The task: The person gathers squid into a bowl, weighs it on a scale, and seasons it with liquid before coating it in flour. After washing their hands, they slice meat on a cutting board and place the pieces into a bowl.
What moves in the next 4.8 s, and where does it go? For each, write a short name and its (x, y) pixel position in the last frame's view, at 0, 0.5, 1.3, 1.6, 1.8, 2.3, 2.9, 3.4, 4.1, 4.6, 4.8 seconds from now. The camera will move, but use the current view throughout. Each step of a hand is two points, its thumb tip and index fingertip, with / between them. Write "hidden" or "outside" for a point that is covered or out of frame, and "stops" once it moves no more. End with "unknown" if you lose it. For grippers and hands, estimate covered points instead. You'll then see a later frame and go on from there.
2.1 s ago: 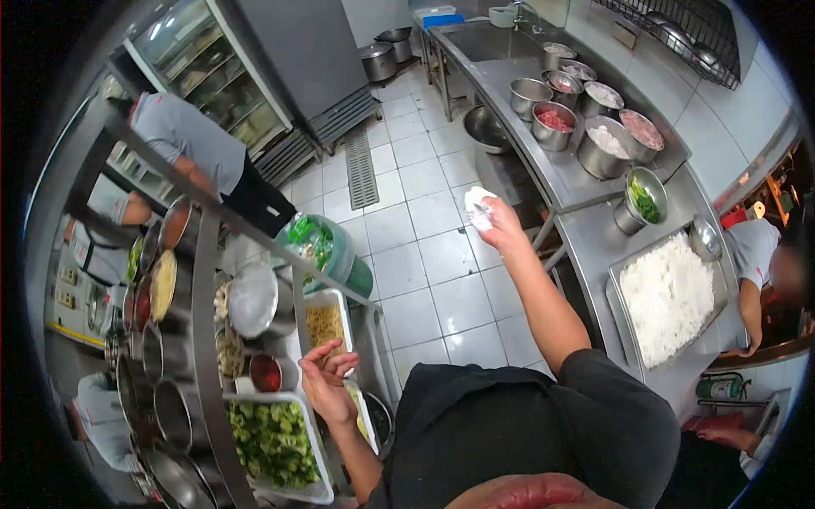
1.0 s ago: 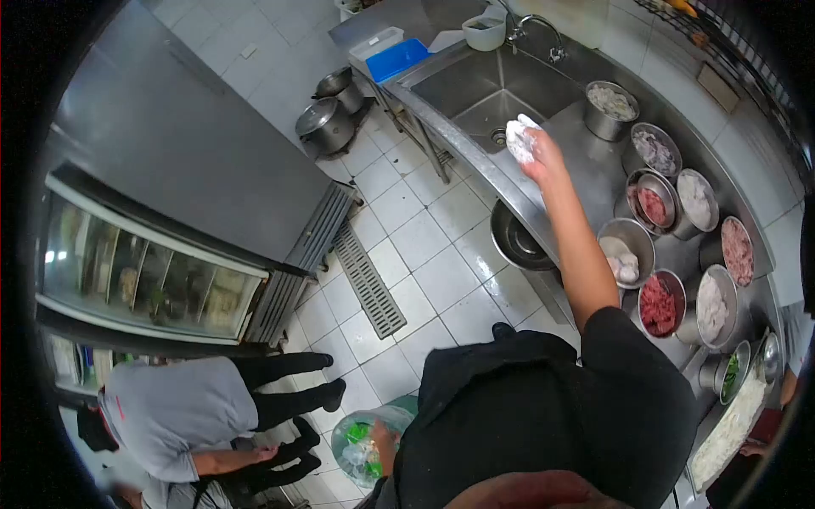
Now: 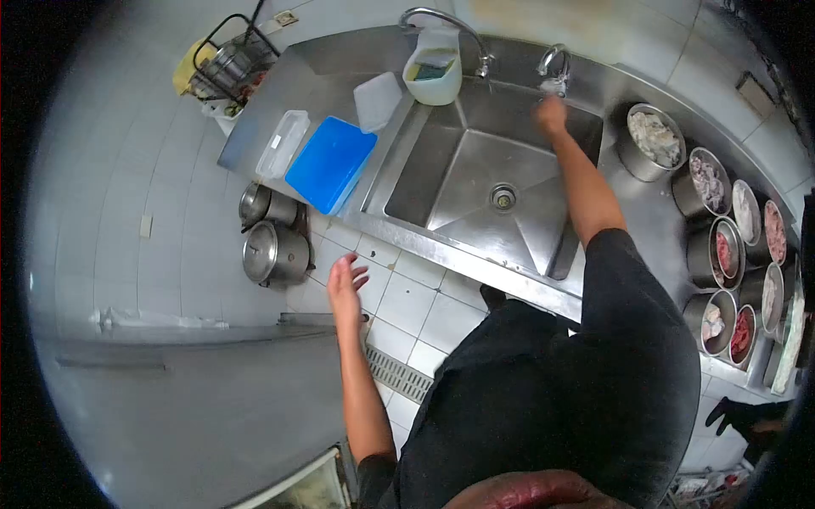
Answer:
chrome faucet handle: (556, 85) (561, 84) (561, 84) (561, 84) (561, 84) (561, 84) (566, 79) (589, 100) hidden hidden hidden
left hand: (341, 262)/(353, 256) (516, 161)/(528, 169) (513, 130)/(531, 137) (500, 130)/(513, 136) (510, 128)/(520, 132) (521, 136)/(530, 140) (510, 205)/(510, 203) (518, 163)/(524, 151) (689, 432)/(684, 438) (731, 441)/(729, 440) (740, 450)/(739, 448)
right hand: (533, 108)/(541, 104) (507, 147)/(503, 147) (509, 123)/(517, 117) (507, 143)/(519, 136) (510, 138)/(520, 132) (512, 143)/(511, 143) (565, 77)/(570, 86) (607, 205)/(608, 204) (541, 482)/(539, 483) (608, 507)/(606, 505) outside

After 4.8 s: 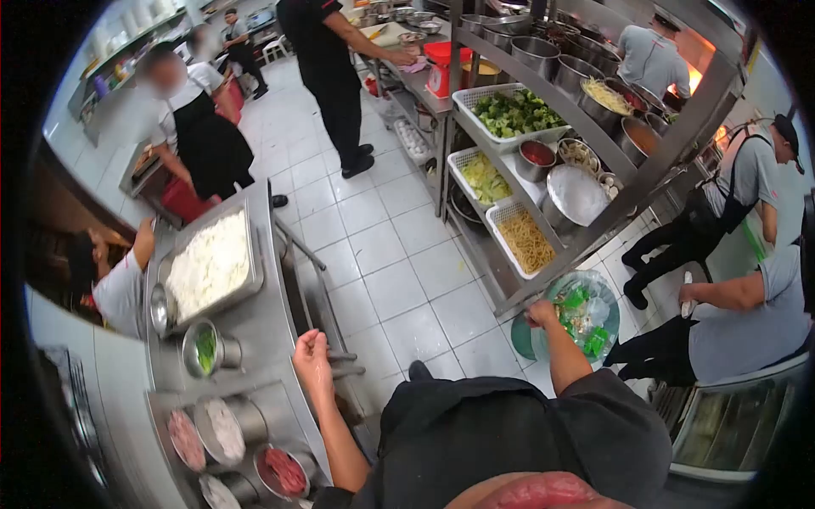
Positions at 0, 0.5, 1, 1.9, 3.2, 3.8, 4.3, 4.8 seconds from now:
left hand: (319, 334)/(321, 334) (362, 148)/(364, 151) (324, 126)/(326, 129) (246, 141)/(249, 140) (230, 93)/(230, 93) (230, 87)/(230, 88) (249, 74)/(250, 75) (289, 41)/(290, 43)
right hand: (526, 313)/(526, 316) (501, 334)/(500, 338) (428, 166)/(427, 171) (357, 156)/(361, 158) (270, 100)/(272, 98) (318, 40)/(318, 41) (360, 5)/(359, 6) outside

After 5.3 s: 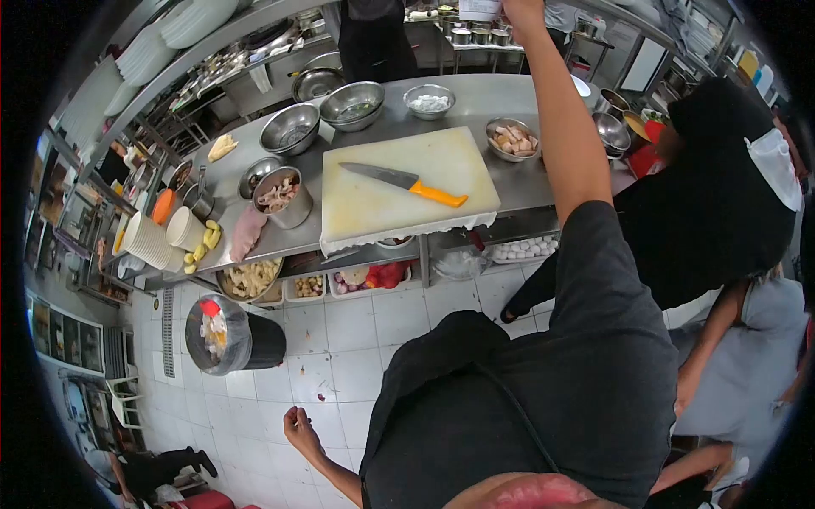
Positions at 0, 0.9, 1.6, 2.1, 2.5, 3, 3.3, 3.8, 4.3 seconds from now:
block of cooked pork: (553, 158) (553, 158) (553, 158) (553, 158) (552, 152) (534, 159) (422, 182) (322, 257) (316, 286)
left hand: (299, 410)/(298, 409) (305, 391)/(303, 390) (296, 372)/(294, 370) (301, 339)/(299, 336) (347, 306)/(342, 304) (382, 262)/(376, 257) (396, 241)/(372, 221) (339, 279)/(297, 274) (310, 286)/(301, 276)
right hand: outside outside/(496, 0) (525, 23)/(524, 28) (551, 150)/(564, 144) (543, 157)/(558, 146) (556, 154)/(531, 146) (444, 186)/(417, 153) (343, 276)/(309, 219) (330, 311)/(304, 256)

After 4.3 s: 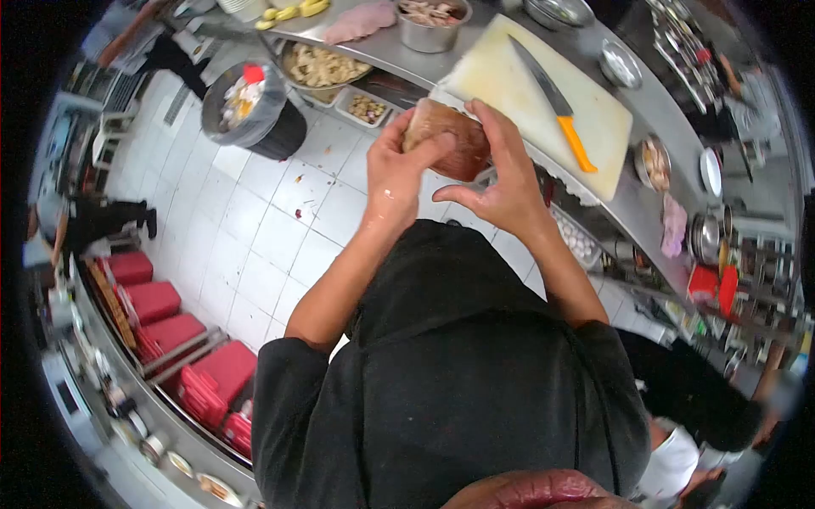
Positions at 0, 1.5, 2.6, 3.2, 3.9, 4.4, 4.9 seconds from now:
yellow-handled knife: (559, 106) (542, 88) (536, 66) (525, 81) (520, 102) (539, 173) (561, 192)
block of cooked pork: (447, 140) (514, 72) (516, 73) (520, 72) (516, 74) (497, 75) (482, 71)
left hand: (448, 137)/(431, 113) (509, 74)/(504, 54) (513, 71)/(512, 53) (516, 70)/(511, 53) (517, 70)/(510, 54) (498, 61)/(493, 50) (489, 60)/(485, 47)
right hand: (447, 183)/(479, 104) (557, 130)/(570, 131) (544, 93)/(559, 104) (524, 106)/(538, 116) (510, 122)/(525, 125) (531, 219)/(545, 219) (551, 231)/(560, 232)

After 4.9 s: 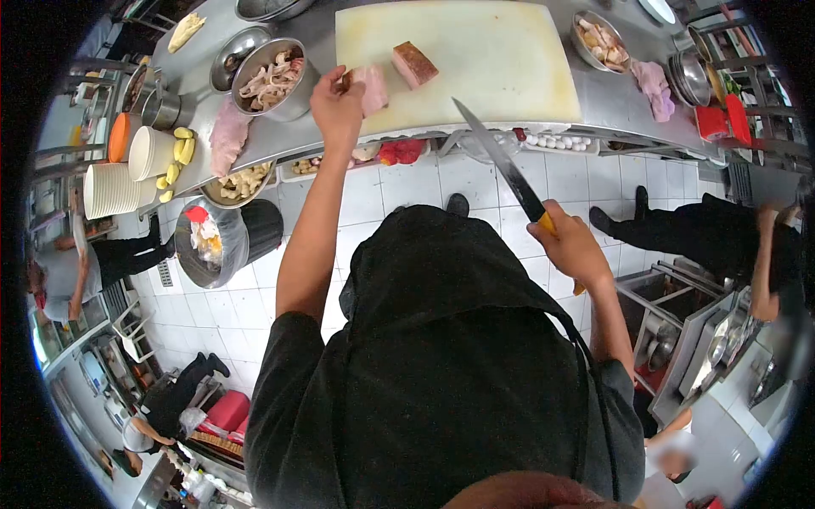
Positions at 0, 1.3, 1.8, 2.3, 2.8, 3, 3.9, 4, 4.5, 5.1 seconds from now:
yellow-handled knife: (522, 191) (499, 118) (488, 107) (472, 81) (455, 92) (483, 115) (464, 124) (468, 132) (458, 128) (449, 126)
block of cooked pork: (364, 90) (322, 61) stops
cut piece of pork: (414, 65) (417, 64) (424, 67) (428, 67) (425, 65) (426, 66) (429, 65) stops
left hand: (358, 84)/(344, 72) (406, 57)/(392, 45) (413, 57)/(403, 46) stops
right hand: (534, 228)/(545, 218) (514, 137)/(529, 141) (496, 112)/(510, 118) (468, 83)/(483, 92) (461, 100)/(474, 107) (476, 114)/(491, 121) (472, 140)/(480, 137) (475, 149)/(485, 146) (466, 145)/(474, 141) (454, 142)/(460, 140)

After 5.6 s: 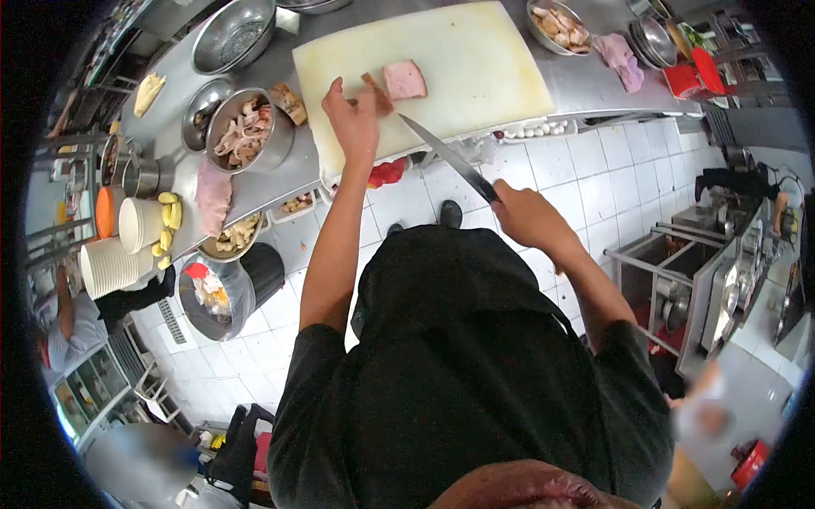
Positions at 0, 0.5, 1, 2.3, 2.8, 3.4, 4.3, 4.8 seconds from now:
yellow-handled knife: (481, 187) (542, 168) (546, 154) (477, 135) (472, 132) (456, 134) (501, 135) (504, 140)
cut piece of pork: (405, 80) (405, 80) (408, 80) (430, 88) (426, 89) (426, 84) (435, 90) (433, 92)
thick slice of pork: (377, 94) (364, 90) (349, 104) stops
left hand: (365, 90)/(342, 80) (377, 98)/(359, 86) (435, 87)/(401, 68) (429, 108)/(418, 86) (418, 118)/(406, 94) (419, 114)/(409, 94) (442, 104)/(425, 80) (443, 104)/(430, 84)
right hand: (499, 204)/(504, 197) (552, 187)/(555, 189) (554, 171)/(555, 173) (492, 154)/(497, 146) (488, 150)/(492, 142) (470, 151)/(475, 144) (513, 150)/(519, 145) (519, 155)/(522, 146)

